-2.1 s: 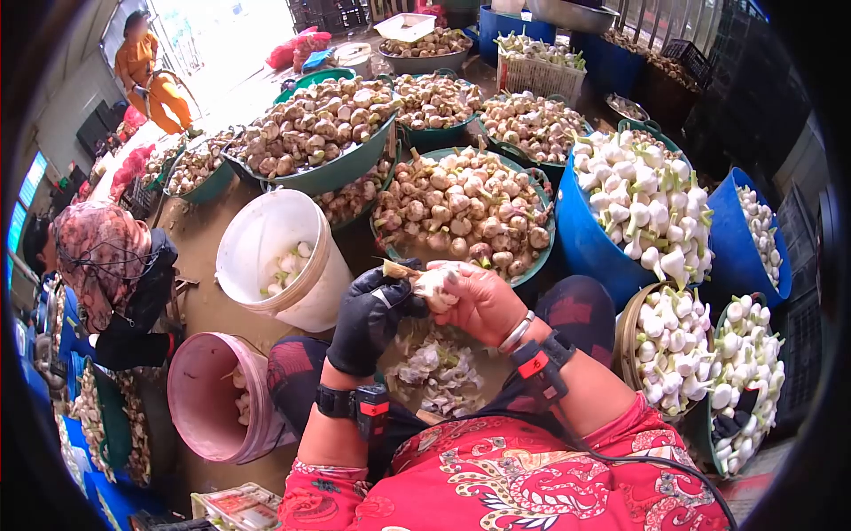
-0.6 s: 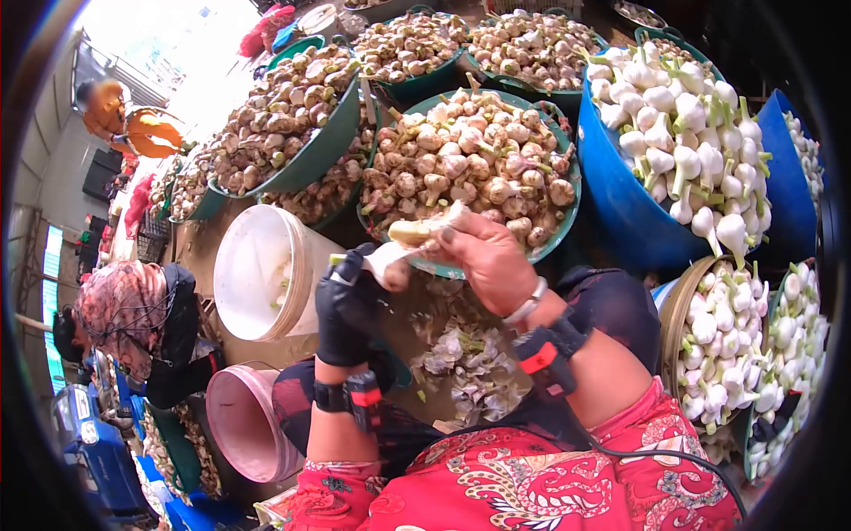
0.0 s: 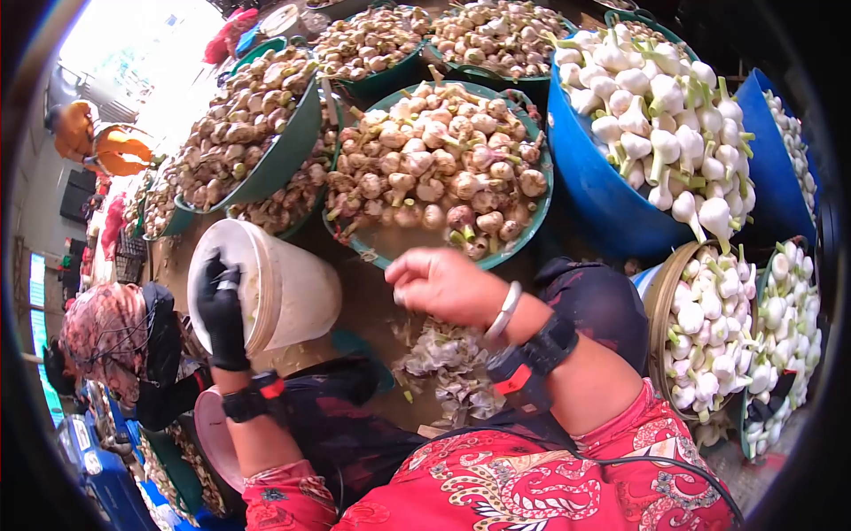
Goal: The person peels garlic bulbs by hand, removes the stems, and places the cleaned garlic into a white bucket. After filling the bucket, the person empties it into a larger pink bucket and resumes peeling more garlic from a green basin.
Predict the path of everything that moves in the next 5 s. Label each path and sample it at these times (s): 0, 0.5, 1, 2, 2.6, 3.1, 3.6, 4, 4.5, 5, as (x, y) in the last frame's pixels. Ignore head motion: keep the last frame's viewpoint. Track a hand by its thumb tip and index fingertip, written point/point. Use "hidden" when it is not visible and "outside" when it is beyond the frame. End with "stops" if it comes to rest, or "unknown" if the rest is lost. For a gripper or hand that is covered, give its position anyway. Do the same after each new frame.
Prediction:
garlic bulb: hidden hidden (406, 247) (407, 300) (403, 312) (343, 290) (371, 294) (236, 267) hidden hidden
left hand: (238, 271)/(229, 254) (472, 239)/(474, 233) (364, 258)/(371, 235) (373, 293)/(377, 274) (364, 314)/(368, 292) (312, 296)/(326, 295) (339, 287)/(344, 273) (239, 292)/(229, 272) (449, 252)/(456, 229) (406, 268)/(406, 250)
right hand: (403, 293)/(394, 280) (492, 162)/(486, 157) (401, 281)/(398, 219) (406, 269)/(390, 291) (387, 268)/(378, 269) (440, 225)/(418, 208) (391, 291)/(392, 282) (413, 310)/(403, 307) (495, 170)/(486, 169) (426, 263)/(407, 212)

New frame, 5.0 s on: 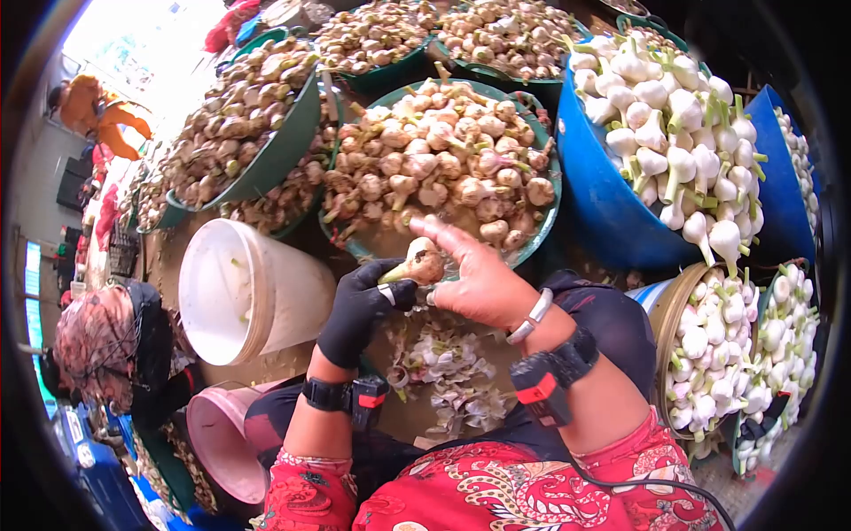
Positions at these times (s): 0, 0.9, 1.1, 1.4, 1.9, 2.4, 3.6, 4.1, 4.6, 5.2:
garlic bulb: (423, 263) (398, 290) (401, 289) (402, 336) (397, 331) (288, 281) hidden hidden hidden hidden
garlic bulb: hidden hidden hidden hidden hidden hidden (414, 284) (410, 290) (403, 290) (400, 348)
left hand: (410, 287)/(410, 265) (365, 297)/(376, 280) (372, 300)/(381, 276) (371, 312)/(376, 291) (360, 328)/(365, 305) (262, 304)/(262, 288) (377, 291)/(381, 259) (373, 286)/(382, 279) (375, 306)/(377, 296) (371, 327)/(383, 313)
right hand: (433, 285)/(413, 229) (405, 272)/(392, 262) (403, 271)/(392, 258) (397, 307)/(381, 331) (392, 285)/(385, 291) (421, 374)/(427, 363) (412, 287)/(418, 258) (408, 322)/(395, 267) (399, 316)/(392, 257) (405, 324)/(372, 355)

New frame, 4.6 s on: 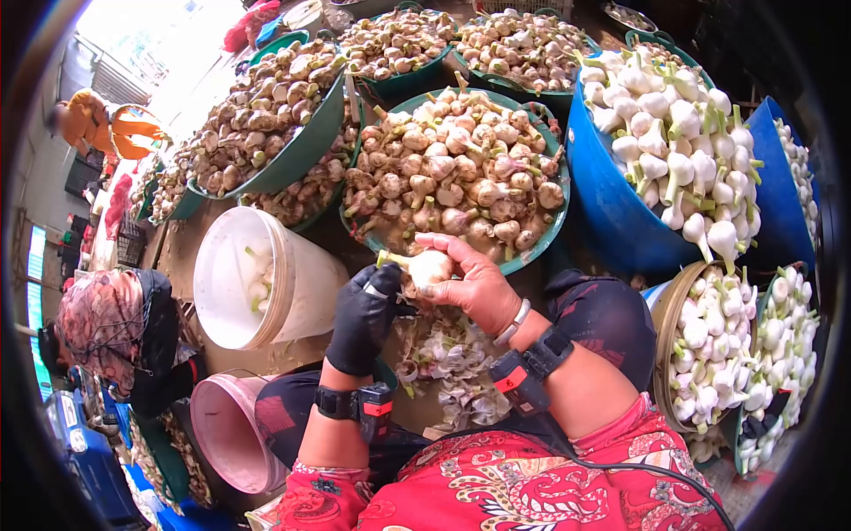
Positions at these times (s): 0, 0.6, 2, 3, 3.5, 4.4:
garlic bulb: (428, 269) (424, 323) hidden hidden hidden hidden
garlic bulb: hidden hidden hidden (413, 273) (405, 296) (414, 298)
left hand: (401, 285)/(403, 276) (396, 304)/(408, 292) (370, 287)/(374, 276) (378, 273)/(391, 258) (379, 307)/(391, 295) (369, 314)/(365, 287)
right hand: (426, 291)/(420, 238) (432, 298)/(397, 328) (436, 311)/(433, 311) (406, 306)/(410, 253) (408, 297)/(400, 273) (419, 320)/(397, 271)

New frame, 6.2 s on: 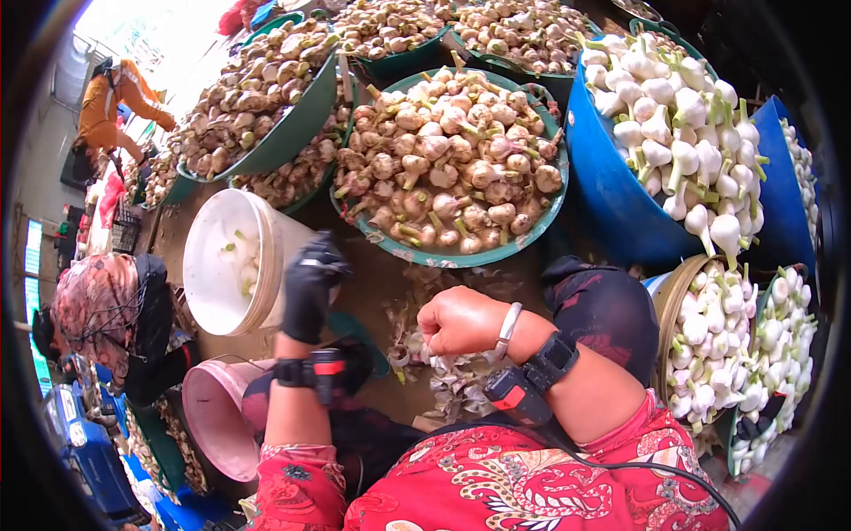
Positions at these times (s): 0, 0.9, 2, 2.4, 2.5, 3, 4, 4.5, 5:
garlic bulb: hidden (403, 266) (401, 290) (400, 302) (400, 306) (368, 294) (371, 286) (399, 317) (366, 290)
left hand: (327, 255)/(332, 240) (374, 276)/(380, 263) (368, 299)/(371, 283) (352, 306)/(363, 277) (346, 312)/(353, 270) (351, 289)/(356, 273) (335, 279)/(347, 268) (369, 298)/(382, 281) (327, 274)/(342, 269)
right hand: (440, 342)/(435, 341) (417, 284)/(402, 227) (405, 271)/(387, 292) (408, 280)/(386, 287) (406, 280)/(385, 282) (392, 287)/(387, 285) (416, 318)/(400, 313) (413, 308)/(408, 297) (416, 321)/(417, 313)

